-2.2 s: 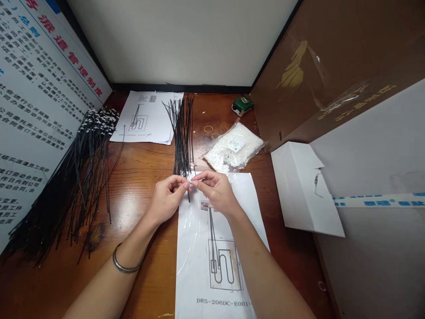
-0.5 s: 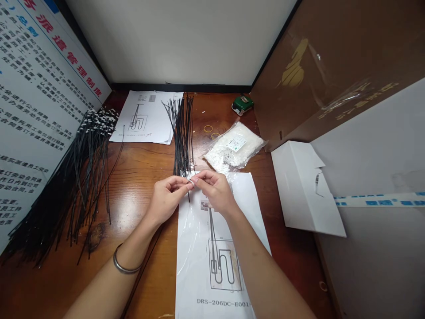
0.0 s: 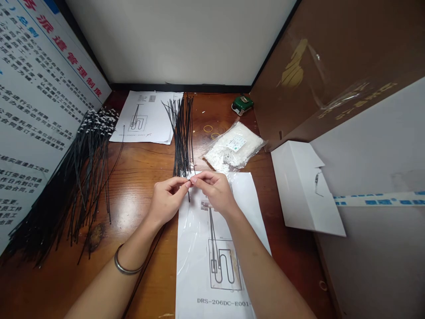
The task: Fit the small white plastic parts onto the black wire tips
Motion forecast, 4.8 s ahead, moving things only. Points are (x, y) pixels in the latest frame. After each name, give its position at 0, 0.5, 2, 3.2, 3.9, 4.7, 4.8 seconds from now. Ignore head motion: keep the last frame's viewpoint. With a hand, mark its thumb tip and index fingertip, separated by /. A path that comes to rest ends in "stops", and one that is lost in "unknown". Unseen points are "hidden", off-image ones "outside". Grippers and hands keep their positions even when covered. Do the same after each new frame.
left hand: (190, 183)/(193, 184) (190, 183)/(192, 186) (188, 179)/(189, 182) (189, 178)/(189, 179) (189, 180)/(189, 180) (101, 108)/(83, 84) (139, 135)/(136, 127)
right hand: (191, 178)/(190, 182) (190, 179)/(190, 183) (188, 177)/(185, 179) (231, 161)/(228, 159) (235, 164)/(235, 158) (239, 159)/(236, 155) (239, 158)/(236, 155)

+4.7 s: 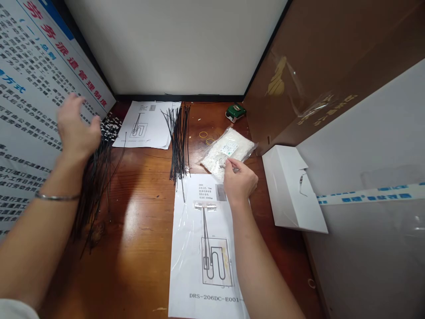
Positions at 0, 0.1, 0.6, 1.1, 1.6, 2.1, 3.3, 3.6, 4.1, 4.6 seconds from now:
thin black wire: hidden hidden (181, 165) (180, 171) (182, 174) (185, 174) (177, 215) (164, 241) (166, 243) (189, 233)
small white plastic part: (227, 159) (230, 159) (235, 156) (189, 172) (195, 169) (190, 173) (179, 186) (185, 174) (186, 173) (199, 165)
left hand: (107, 118)/(93, 99) (139, 140)/(137, 134) (183, 190)/(179, 194) (186, 188)/(183, 204) (188, 195)/(182, 201) (192, 185)/(188, 203) (183, 197)/(181, 209) (179, 223)/(175, 234) (183, 169)/(186, 172) (192, 165)/(190, 168)
right hand: (230, 162)/(228, 159) (231, 162)/(228, 159) (234, 158)/(231, 157) (187, 174)/(188, 174) (195, 168)/(194, 170) (189, 173)/(190, 175) (179, 184)/(180, 186) (186, 173)/(186, 175) (187, 174)/(187, 174) (198, 166)/(198, 167)

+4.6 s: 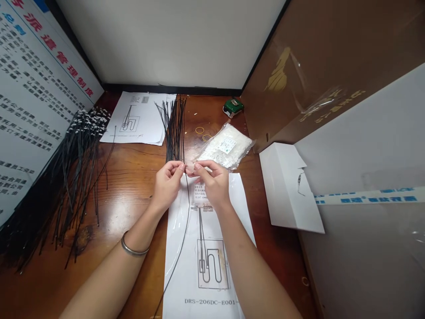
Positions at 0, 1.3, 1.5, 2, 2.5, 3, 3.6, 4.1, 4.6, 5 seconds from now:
thin black wire: (184, 237) (167, 230) (167, 230) (170, 230) (170, 228) (166, 232) (164, 232) stops
right hand: (194, 164)/(193, 166) (192, 165)/(190, 161) (191, 165)/(188, 159) (192, 163)/(193, 163) (193, 164)/(194, 162) (192, 165)/(193, 161) (193, 167)/(192, 166) stops

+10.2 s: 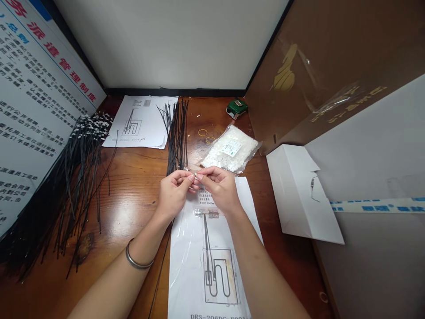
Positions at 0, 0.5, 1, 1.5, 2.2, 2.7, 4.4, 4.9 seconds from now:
thin black wire: (167, 245) (167, 245) (170, 238) (172, 245) (170, 242) (165, 244) (105, 183) hidden
left hand: (198, 175)/(195, 178) (198, 175)/(195, 177) (197, 181)/(201, 182) (196, 183)/(202, 183) (196, 182)/(201, 183) (198, 179)/(197, 181) (149, 177)/(148, 171) (122, 150)/(119, 145)
right hand: (196, 175)/(198, 175) (195, 176)/(197, 175) (201, 177)/(202, 177) (202, 178)/(201, 179) (201, 179)/(201, 180) (200, 177)/(200, 176) (233, 161)/(230, 160) (227, 165)/(226, 161)

